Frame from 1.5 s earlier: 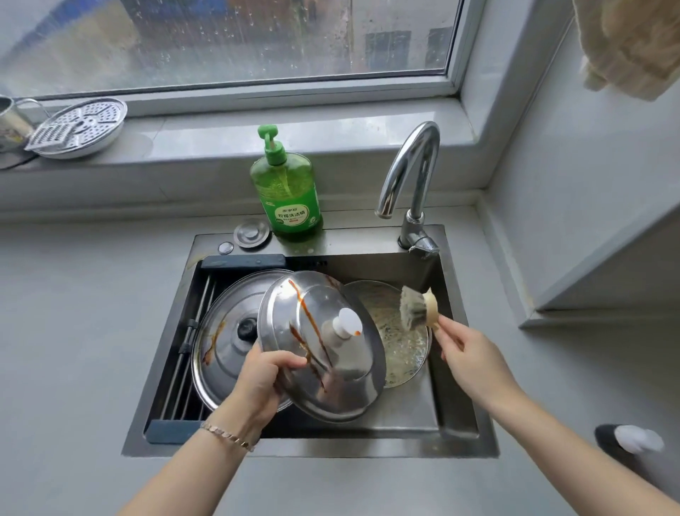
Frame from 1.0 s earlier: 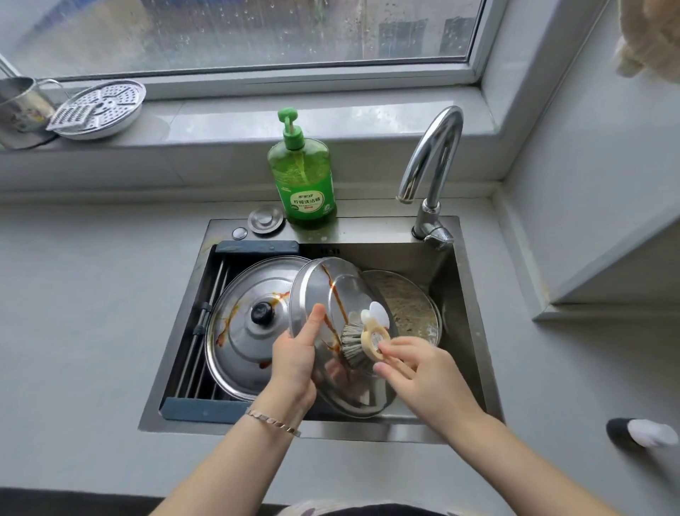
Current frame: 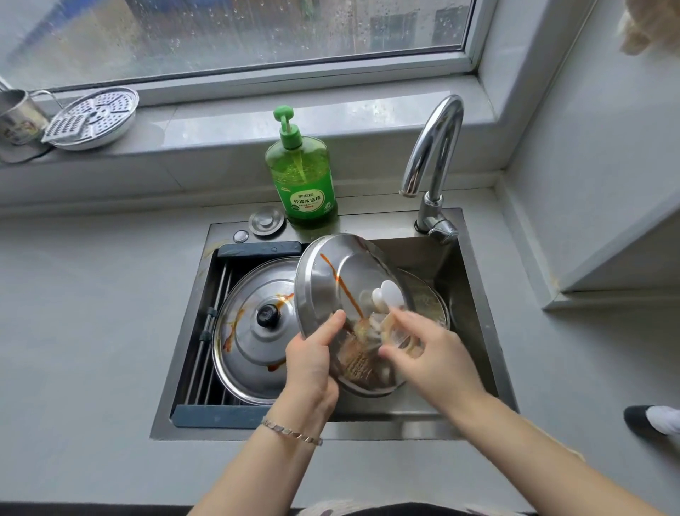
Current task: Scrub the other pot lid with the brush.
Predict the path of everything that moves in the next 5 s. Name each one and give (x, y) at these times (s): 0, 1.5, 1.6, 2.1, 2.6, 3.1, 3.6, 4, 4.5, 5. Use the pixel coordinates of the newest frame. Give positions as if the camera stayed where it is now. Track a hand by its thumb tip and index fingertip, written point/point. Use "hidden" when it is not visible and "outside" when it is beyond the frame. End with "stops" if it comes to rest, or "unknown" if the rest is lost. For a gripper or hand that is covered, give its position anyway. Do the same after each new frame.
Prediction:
steel pot lid with white knob: (351, 312) (332, 305) (339, 307) (350, 318) (362, 327) (350, 308) (383, 358) (380, 325) (365, 315) (375, 323)
long-handled beige dish brush: (389, 333) (407, 337) (385, 355) (426, 319) (428, 315) (414, 352) (412, 295) (429, 275) (396, 344) (434, 319)
left hand: (347, 317)/(345, 316) (315, 302)/(333, 303) (315, 302)/(335, 305) (331, 314)/(346, 316) (337, 324)/(348, 322) (330, 304)/(343, 305) (346, 309)/(352, 317) (364, 313)/(375, 311) (360, 314)/(367, 312) (360, 313)/(370, 316)
right hand: (377, 347)/(385, 303) (395, 350)/(400, 305) (374, 380)/(373, 326) (416, 326)/(421, 288) (418, 318)/(419, 293) (405, 375)/(401, 327) (382, 333)/(393, 306) (397, 297)/(407, 310) (388, 360)/(386, 318) (419, 319)/(426, 296)

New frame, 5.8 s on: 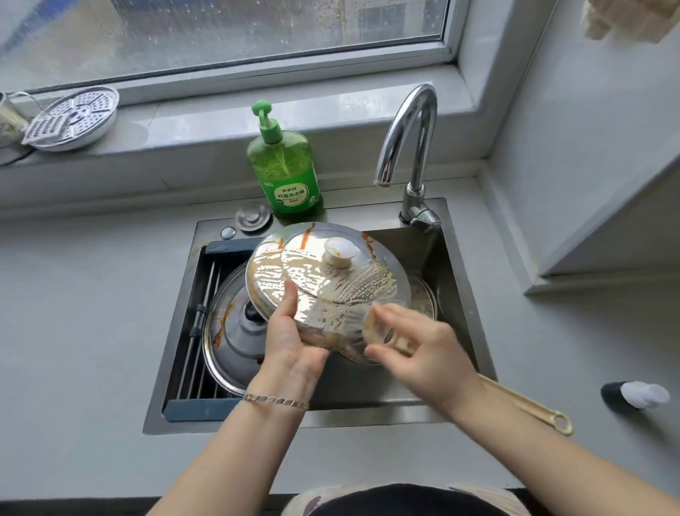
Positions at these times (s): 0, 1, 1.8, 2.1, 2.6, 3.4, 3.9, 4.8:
steel pot lid with white knob: (328, 289) (351, 307) (352, 308) (377, 350) (356, 313) (342, 310) (330, 299) (333, 296)
long-handled beige dish brush: (374, 327) (420, 284) (425, 302) (404, 281) (401, 255) (396, 308) (374, 325) (402, 311)
left hand: (299, 275)/(328, 287) (325, 303)/(343, 301) (327, 305)/(342, 305) (338, 307)/(350, 314) (347, 313)/(356, 307) (333, 313)/(339, 305) (317, 299)/(324, 295) (321, 320)/(325, 302)
right hand: (365, 348)/(367, 299) (407, 291)/(411, 262) (415, 316)/(417, 287) (376, 316)/(388, 290) (358, 272)/(372, 277) (383, 316)/(393, 282) (365, 339)/(367, 297) (391, 326)/(392, 287)

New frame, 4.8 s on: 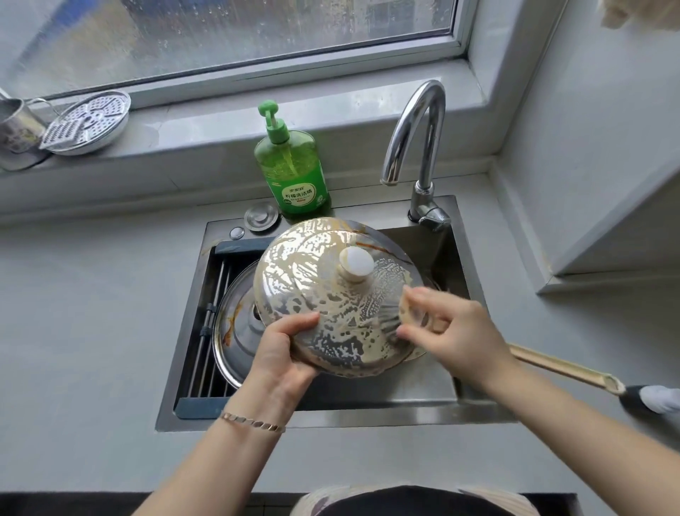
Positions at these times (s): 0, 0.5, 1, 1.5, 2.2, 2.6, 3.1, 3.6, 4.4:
steel pot lid with white knob: (339, 297) (359, 304) (373, 329) (376, 336) (365, 342) (364, 323) (363, 330) (386, 352) (374, 302)
long-handled beige dish brush: (409, 312) (445, 277) (441, 268) (433, 278) (400, 305) (410, 291) (401, 279) (421, 248) (471, 252)
left hand: (327, 321)/(331, 302) (334, 338)/(345, 313) (338, 365)/(358, 340) (342, 360)/(354, 334) (355, 349)/(349, 328) (353, 340)/(347, 318) (364, 359)/(357, 333) (363, 378)/(366, 347) (345, 351)/(366, 360)
right hand: (398, 326)/(399, 287) (431, 282)/(443, 255) (425, 282)/(433, 245) (446, 291)/(424, 252) (384, 316)/(384, 277) (397, 304)/(413, 263) (388, 288)/(394, 253) (406, 255)/(419, 228) (437, 248)/(436, 265)

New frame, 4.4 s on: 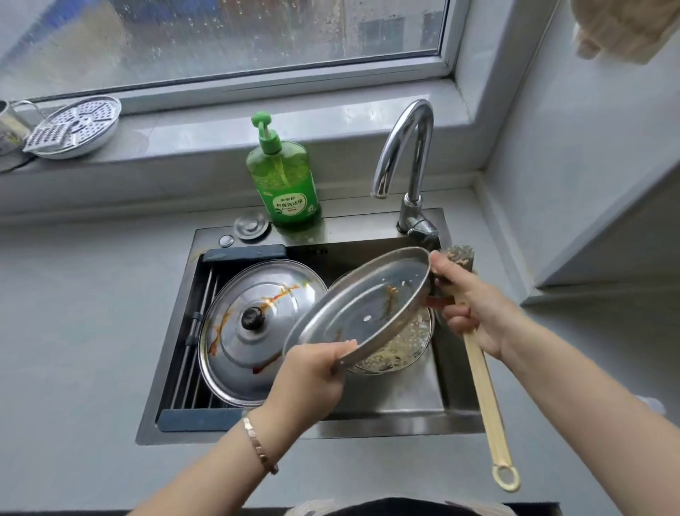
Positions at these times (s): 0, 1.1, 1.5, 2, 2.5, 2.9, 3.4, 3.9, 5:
steel pot lid with white knob: (363, 312) (368, 339) (377, 345) (391, 354) (393, 347) (392, 349) (388, 328) (362, 302) (371, 307)
long-handled beige dish brush: (457, 264) (467, 286) (344, 324) (365, 282) (359, 290) (401, 267) (371, 312) (391, 294) (323, 317)
left hand: (334, 361)/(355, 370) (309, 375)/(325, 329) (343, 378)/(347, 318) (351, 385)/(360, 318) (337, 387)/(350, 317) (343, 391)/(347, 308) (347, 377)/(343, 295) (328, 367)/(321, 295) (288, 291)/(307, 290)
right hand: (425, 260)/(424, 277) (465, 307)/(456, 298) (368, 343)/(345, 316) (374, 302)/(362, 278) (373, 316)/(359, 287) (407, 293)/(399, 270) (385, 346)/(370, 313) (402, 322)/(385, 293) (346, 341)/(314, 319)

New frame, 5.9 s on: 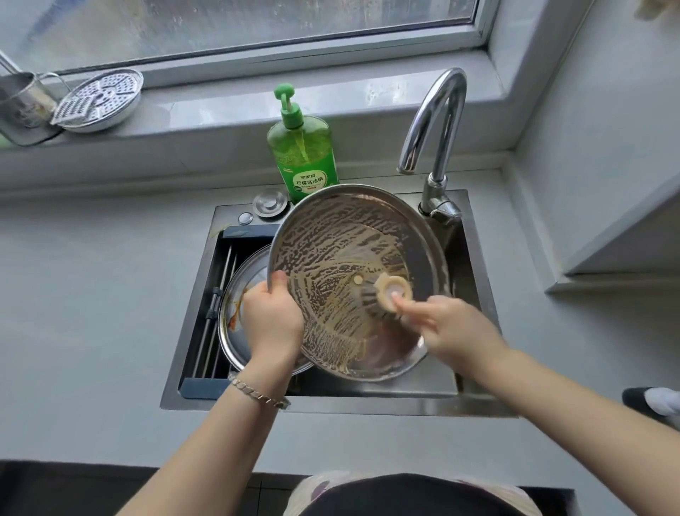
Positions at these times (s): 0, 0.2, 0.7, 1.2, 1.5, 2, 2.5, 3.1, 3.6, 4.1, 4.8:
steel pot lid with white knob: (359, 282) (367, 287) (361, 285) (365, 316) (365, 280) (360, 267) (353, 267) (372, 264) (363, 314) (383, 334) (415, 338)
long-handled beige dish brush: (391, 293) (363, 354) (390, 348) (451, 272) (458, 274) (393, 299) (393, 321) (385, 349) (437, 314) (443, 278) (361, 269)
left hand: (275, 265)/(294, 298) (281, 258)/(296, 297) (278, 263)/(289, 296) (301, 262)/(300, 280) (334, 284)/(344, 284) (336, 335)/(321, 283) (317, 336)/(309, 278) (320, 323)/(324, 258) (296, 346)/(312, 279) (314, 357)/(334, 295) (347, 355)/(367, 300)
right hand: (409, 313)/(380, 293) (400, 387)/(359, 367) (415, 362)/(382, 339) (431, 302)/(454, 265) (437, 308)/(461, 273) (407, 320)/(386, 291) (410, 333)/(386, 320) (401, 352)/(377, 346) (455, 308)/(422, 309) (459, 285)/(435, 274) (374, 287)/(353, 267)

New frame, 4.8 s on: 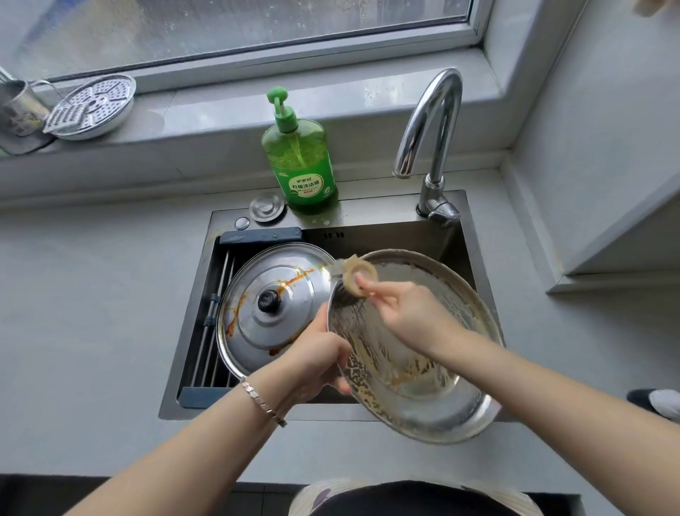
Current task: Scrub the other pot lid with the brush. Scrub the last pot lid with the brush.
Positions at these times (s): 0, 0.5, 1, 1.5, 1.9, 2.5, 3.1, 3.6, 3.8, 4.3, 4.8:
steel pot lid with white knob: (414, 347) (376, 306) (384, 314) (359, 311) (348, 292) (353, 294) (391, 313) (391, 298) stops
long-handled beige dish brush: (358, 276) (461, 267) (454, 245) (430, 291) (401, 361) (440, 299) (452, 278) (419, 255) (366, 212) (293, 144) (293, 142)
left hand: (345, 364)/(365, 307) (331, 349)/(324, 297) (323, 311)/(340, 322) (296, 343)/(302, 305) (301, 337)/(295, 286) (318, 335)/(312, 277) (370, 312)/(365, 304) (356, 268)/(349, 251) (306, 179)/(300, 153) (285, 86)/(289, 94) (289, 89)/(293, 106)
right hand: (371, 293)/(350, 274) (454, 283)/(465, 260) (451, 299)/(452, 249) (450, 298)/(426, 288) (411, 371)/(390, 365) (451, 316)/(435, 301) (461, 295)/(451, 271) (424, 275)/(418, 249) (371, 225)/(370, 214) (298, 159)/(290, 163) (299, 157)/(289, 159)

